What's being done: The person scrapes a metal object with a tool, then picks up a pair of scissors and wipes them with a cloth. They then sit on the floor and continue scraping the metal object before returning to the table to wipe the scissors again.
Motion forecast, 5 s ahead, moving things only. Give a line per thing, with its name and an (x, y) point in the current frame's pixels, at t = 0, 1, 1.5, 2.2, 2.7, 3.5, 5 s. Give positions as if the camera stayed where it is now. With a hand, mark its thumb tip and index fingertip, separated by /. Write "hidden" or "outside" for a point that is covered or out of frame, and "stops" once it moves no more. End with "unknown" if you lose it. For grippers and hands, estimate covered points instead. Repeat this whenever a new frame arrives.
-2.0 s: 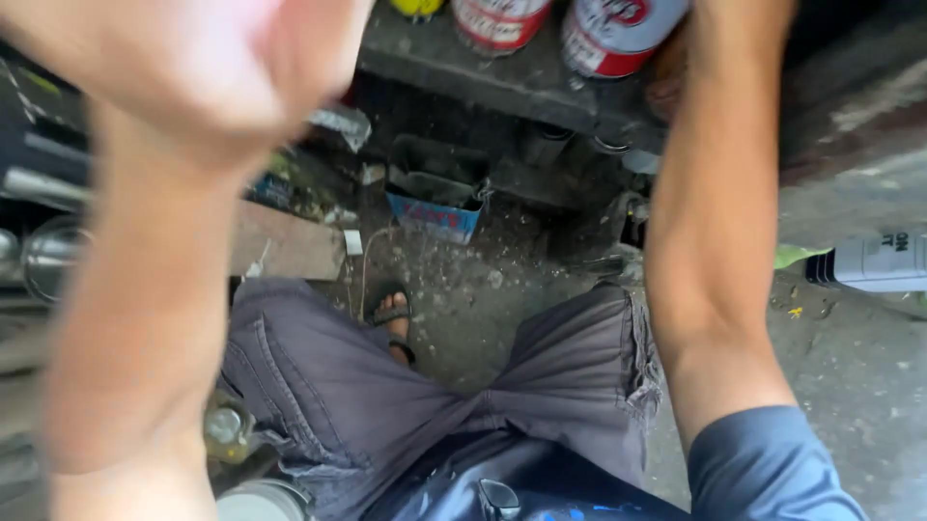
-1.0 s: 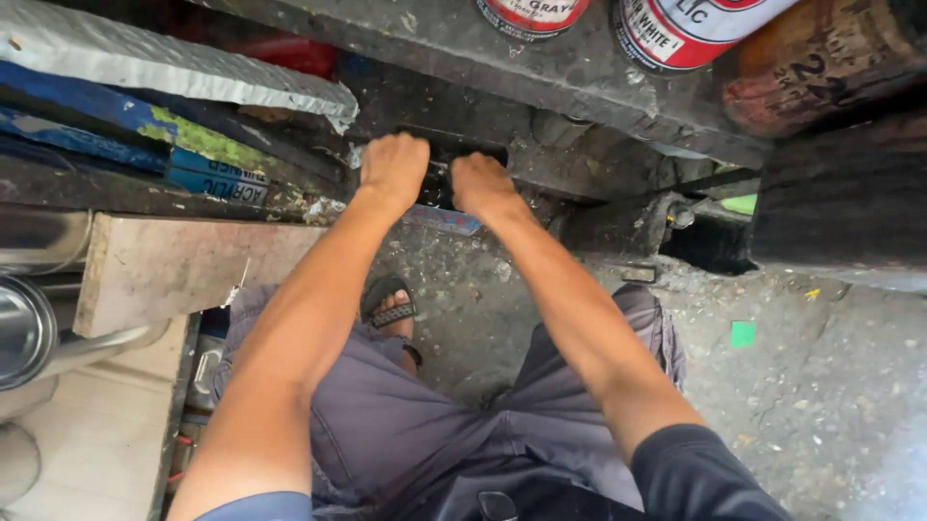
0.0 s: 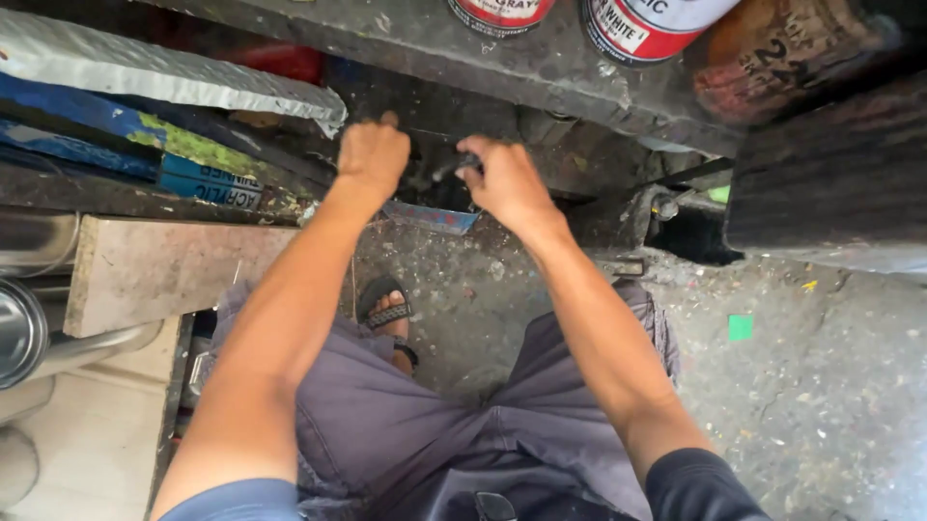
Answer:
flat metal stirring stick: hidden (345, 168) (377, 168) (379, 170) (363, 158) (352, 159) (332, 149)
black-handled brush: (456, 164) (429, 170) (430, 164) (440, 155) (447, 170) (421, 172) (414, 163)
left hand: (390, 145)/(386, 147) (311, 179)/(303, 155) (354, 157)/(354, 156) (354, 161)/(363, 168) (335, 144)/(333, 149) (312, 129)/(309, 143) (279, 134)/(280, 147)
right hand: (466, 175)/(456, 152) (454, 177)/(453, 173) (446, 172)/(440, 156) (457, 152)/(461, 144) (463, 154)/(464, 149) (442, 170)/(431, 163) (433, 165)/(424, 162)

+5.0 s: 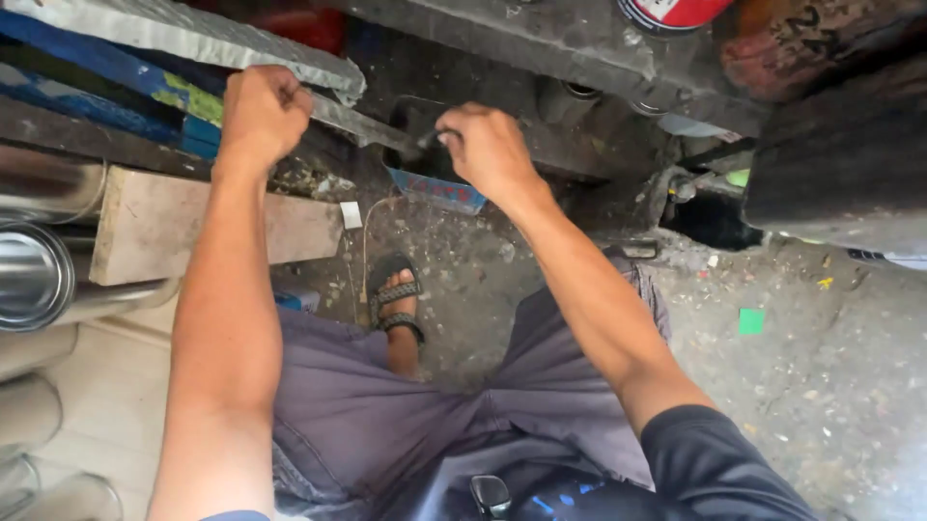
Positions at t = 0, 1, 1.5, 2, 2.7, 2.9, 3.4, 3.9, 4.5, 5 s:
flat metal stirring stick: (352, 123) (379, 140) (352, 138) (344, 122) (283, 95) (277, 120) (313, 47) hidden hidden hidden
black-handled brush: (432, 139) (511, 149) hidden hidden hidden hidden hidden hidden hidden hidden
left hand: (302, 105)/(301, 119) (325, 135)/(308, 154) (313, 127)/(305, 137) (231, 196)/(255, 215) (137, 186)/(148, 198) (152, 194)/(163, 206) (176, 115)/(200, 139) unknown
right hand: (451, 141)/(442, 138) (508, 178)/(525, 136) (701, 304)/(667, 270) outside outside outside outside unknown

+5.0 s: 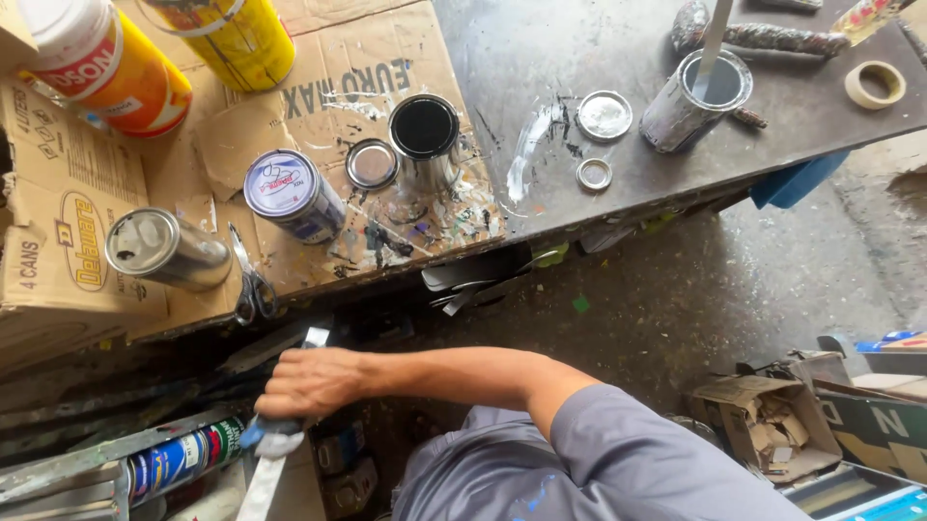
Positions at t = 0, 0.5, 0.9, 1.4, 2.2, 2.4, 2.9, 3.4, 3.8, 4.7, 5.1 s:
flat metal stirring stick: (325, 356) (305, 355) (284, 353) (278, 361) (253, 341) (287, 361) (222, 276) (207, 420) (246, 356) (140, 368) (16, 418)
red and blue rag: (272, 433) (280, 267) (262, 289) (259, 222) (281, 290) (266, 259) (261, 357) (278, 389) (322, 314) (311, 325) (318, 329)
right hand: (276, 410)/(260, 406) (285, 297)/(286, 288) (254, 292)/(252, 288) (243, 223)/(254, 220) (277, 250)/(267, 253) (253, 251)/(251, 249) (241, 370)/(246, 372) (294, 385)/(269, 375) (320, 305)/(299, 295) (310, 323)/(289, 306) (315, 322)/(285, 313)

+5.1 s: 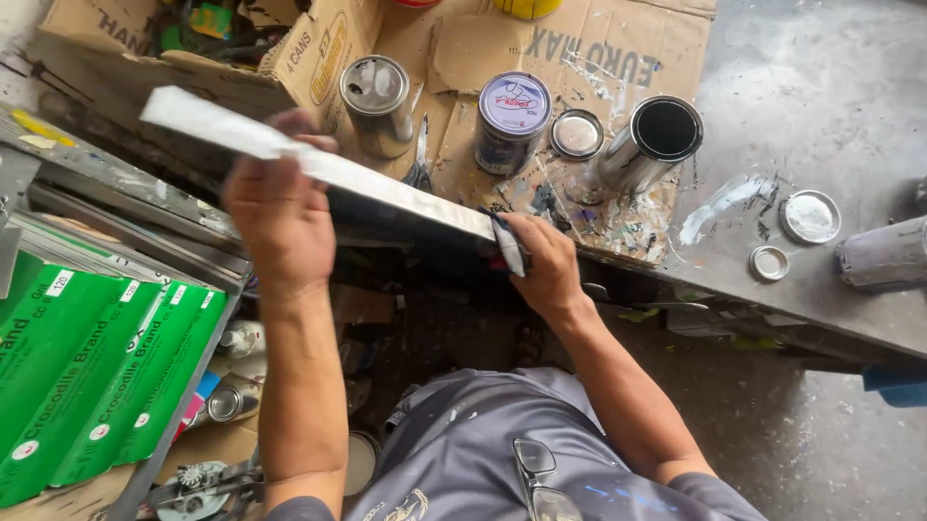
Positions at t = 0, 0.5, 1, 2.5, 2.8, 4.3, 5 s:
flat metal stirring stick: (326, 166) (421, 125) (472, 93) (561, 200) (614, 282) hidden hidden
red and blue rag: (507, 246) (488, 183) (500, 210) (646, 336) (772, 432) (568, 279) (576, 376)
left hand: (298, 154)/(297, 127) (446, 129)/(429, 124) (497, 121)/(466, 137) (574, 205)/(562, 186) (605, 295)/(609, 278) (425, 328)/(426, 315) (387, 260)/(374, 245)
right hand: (504, 239)/(495, 216) (495, 210)/(498, 159) (493, 222)/(494, 215) (639, 345)/(642, 335) (772, 413)/(771, 424) (567, 268)/(562, 279) (578, 352)/(583, 360)

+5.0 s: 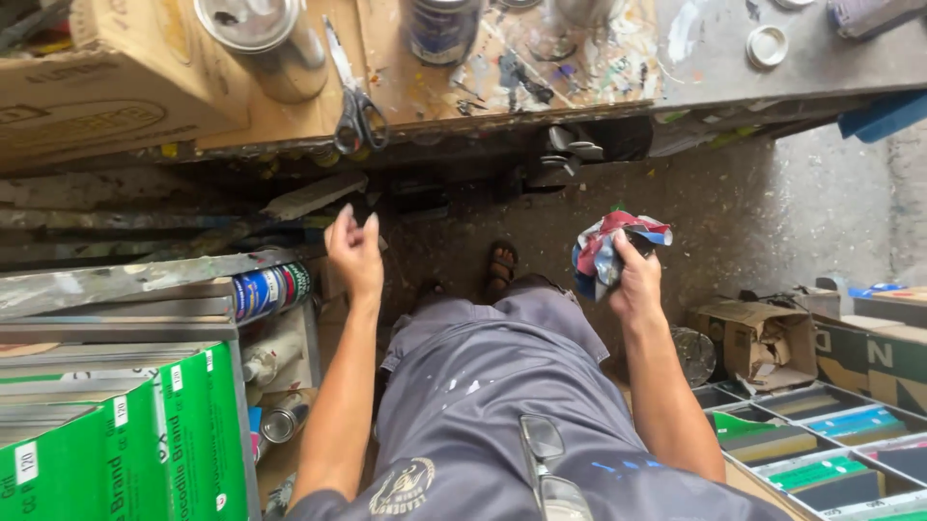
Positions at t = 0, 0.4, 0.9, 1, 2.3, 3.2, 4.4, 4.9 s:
red and blue rag: (614, 249) (563, 231) (603, 215) (581, 209) (390, 92) (390, 92) hidden hidden
black-handled scissors: (353, 101) (350, 92) (343, 138) (343, 157) (346, 233) (599, 219) (438, 238) (399, 215)
left hand: (373, 218)/(349, 207) (397, 142)/(366, 121) (339, 160)/(345, 180) (313, 190)/(329, 207) (316, 287)/(325, 275) (450, 166)/(458, 153) (418, 241)/(422, 244) (379, 226)/(381, 226)
right hand: (613, 227)/(620, 233) (569, 220)/(578, 218) (614, 201)/(615, 202) (587, 194)/(589, 190) (407, 138)/(405, 118) (570, 236)/(566, 223) (437, 242)/(443, 249) (432, 219)/(432, 210)

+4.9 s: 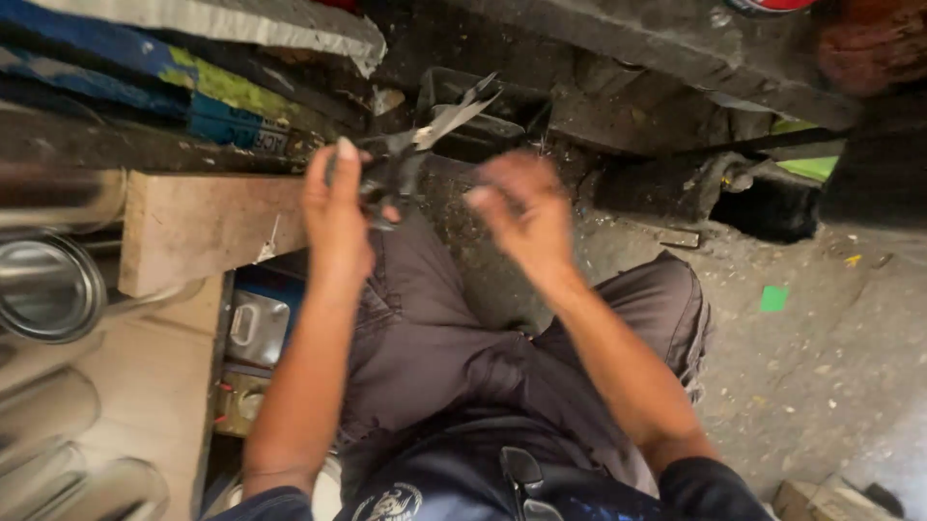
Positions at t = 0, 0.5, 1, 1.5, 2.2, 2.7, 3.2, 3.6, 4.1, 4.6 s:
black-handled brush: hidden (496, 134) (471, 120) (490, 132) (471, 143) (490, 124) (462, 138) (493, 106) (485, 133) (472, 134)
black-handled scissors: (406, 145) (411, 122) (404, 119) (402, 122) (409, 125) (392, 120) (394, 116) (397, 116) (404, 123) (395, 142)
left hand: (344, 149)/(352, 154) (389, 88)/(381, 105) (403, 86)/(401, 93) (374, 82)/(376, 98) (385, 95)/(384, 113) (359, 95)/(365, 101) (368, 99)/(370, 109) (370, 100)/(370, 108) (367, 99)/(363, 102) (354, 110)/(351, 114)
right hand: (484, 189)/(491, 165) (505, 152)/(507, 120) (474, 137)/(463, 107) (487, 137)/(488, 114) (480, 155)/(477, 130) (496, 138)/(498, 117) (466, 150)/(467, 126) (483, 122)/(486, 100) (492, 143)/(494, 126) (466, 138)/(468, 115)

